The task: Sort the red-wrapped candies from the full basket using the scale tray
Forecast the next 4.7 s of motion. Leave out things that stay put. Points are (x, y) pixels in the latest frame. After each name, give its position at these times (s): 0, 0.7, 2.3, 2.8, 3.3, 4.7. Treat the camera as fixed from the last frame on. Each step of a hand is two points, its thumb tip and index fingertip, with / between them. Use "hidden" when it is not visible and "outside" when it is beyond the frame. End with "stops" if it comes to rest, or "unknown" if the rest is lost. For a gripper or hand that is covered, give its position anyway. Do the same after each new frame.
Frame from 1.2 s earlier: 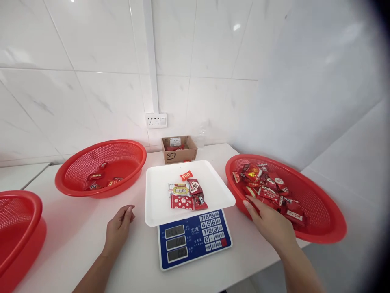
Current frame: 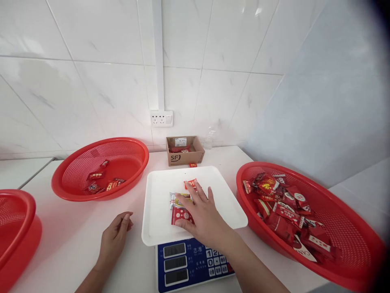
small orange-red candy packet: (191, 184) (182, 178) (181, 224) (183, 230) (185, 236) (185, 256)
left hand: (130, 215)/(132, 216) (126, 215)/(129, 215) (187, 234)/(182, 240) unknown
right hand: (175, 222)/(175, 196) (187, 183)/(181, 180) (179, 236)/(186, 237) unknown

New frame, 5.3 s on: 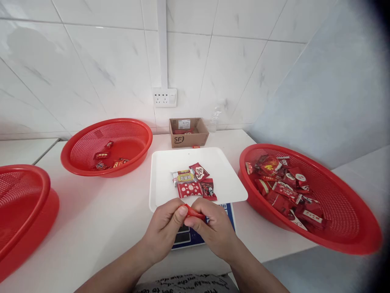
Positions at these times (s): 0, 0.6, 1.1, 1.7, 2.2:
small orange-red candy packet: (193, 213) (194, 205) (193, 208) (203, 214) (197, 211)
left hand: (188, 205)/(185, 224) (185, 205)/(182, 217) (195, 215)/(187, 231) (195, 220)/(196, 234) (193, 217)/(189, 235)
right hand: (185, 217)/(198, 226) (190, 218)/(194, 185) (195, 204)/(198, 222) (186, 218)/(193, 237) (194, 209)/(196, 235)

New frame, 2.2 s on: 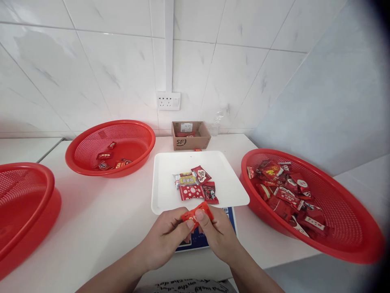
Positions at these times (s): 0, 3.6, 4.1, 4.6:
small orange-red candy packet: (197, 214) (201, 189) stops
red plastic basket: (18, 210) hidden hidden (89, 175)

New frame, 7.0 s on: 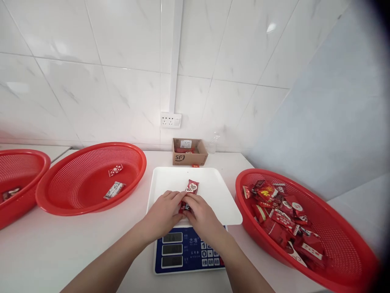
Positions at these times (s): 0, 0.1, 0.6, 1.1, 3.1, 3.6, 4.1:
small orange-red candy packet: (180, 207) (178, 205) (140, 173) (114, 191) stops
red and black candy packet: (186, 208) (186, 207) (181, 209) (174, 196) hidden (105, 175) (105, 175)
left hand: (183, 211)/(191, 196) (178, 207)/(187, 195) (145, 178)/(147, 169) (162, 196)/(168, 195) unknown
right hand: (188, 209)/(177, 198) (187, 209)/(177, 199) (186, 213)/(176, 201) (180, 198)/(176, 190) (269, 216)/(267, 199) (266, 211)/(268, 206) (243, 192)/(243, 178)

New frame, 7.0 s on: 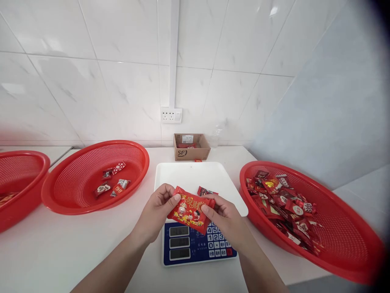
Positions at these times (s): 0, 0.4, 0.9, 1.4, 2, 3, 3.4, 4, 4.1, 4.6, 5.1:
large red snack packet with gold print: (191, 210) (191, 210) (189, 210) (180, 202) (182, 190) stops
flat red candy packet: hidden hidden hidden hidden hidden hidden hidden hidden hidden (279, 189) (223, 175)
maroon candy packets with white lettering: hidden hidden hidden hidden hidden hidden hidden hidden hidden (297, 186) (249, 172)
left hand: (181, 193)/(174, 199) (180, 193)/(174, 199) (179, 192)/(173, 201) (172, 187)/(168, 186) (189, 196)/(189, 194) (185, 206)/(184, 196) (167, 208)/(168, 197) (167, 211)/(167, 201) (168, 211)/(168, 201) (168, 212)/(167, 203) (170, 215)/(172, 211)
right hand: (201, 204)/(198, 201) (201, 203)/(198, 201) (204, 194)/(207, 209) (208, 192)/(205, 193) (208, 192)/(204, 187) (256, 187)/(251, 180) (267, 218)/(255, 200) (262, 205)/(263, 198) (262, 203)/(263, 198) (284, 186)/(288, 192) (233, 174)/(231, 172)

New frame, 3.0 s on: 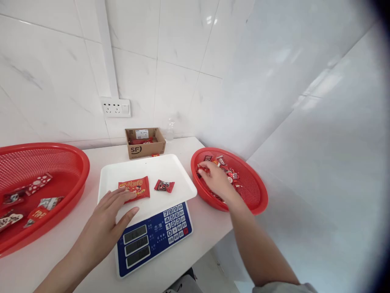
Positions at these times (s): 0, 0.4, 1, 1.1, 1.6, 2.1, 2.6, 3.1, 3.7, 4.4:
flat red candy packet: hidden hidden hidden hidden (218, 169) (175, 166) (152, 178) stops
maroon candy packets with white lettering: hidden hidden hidden hidden (227, 164) (193, 159) (157, 188) (142, 203) (155, 198) (155, 197)
left hand: (135, 208)/(136, 197) (115, 217)/(117, 204) (115, 221)/(117, 208) (116, 220)/(117, 209) (115, 222)/(117, 212) (116, 224)/(121, 218) (111, 229)/(119, 222) (121, 229)/(127, 219) (149, 221)/(147, 200) (72, 255)/(75, 251)
right hand: (201, 171)/(198, 166) (212, 193)/(203, 182) (209, 184)/(210, 178) (209, 182)/(210, 178) (220, 165)/(223, 170) (180, 164)/(179, 162) (153, 193)/(155, 191) (149, 190)/(138, 179) (166, 190)/(160, 184) (210, 212)/(208, 207)

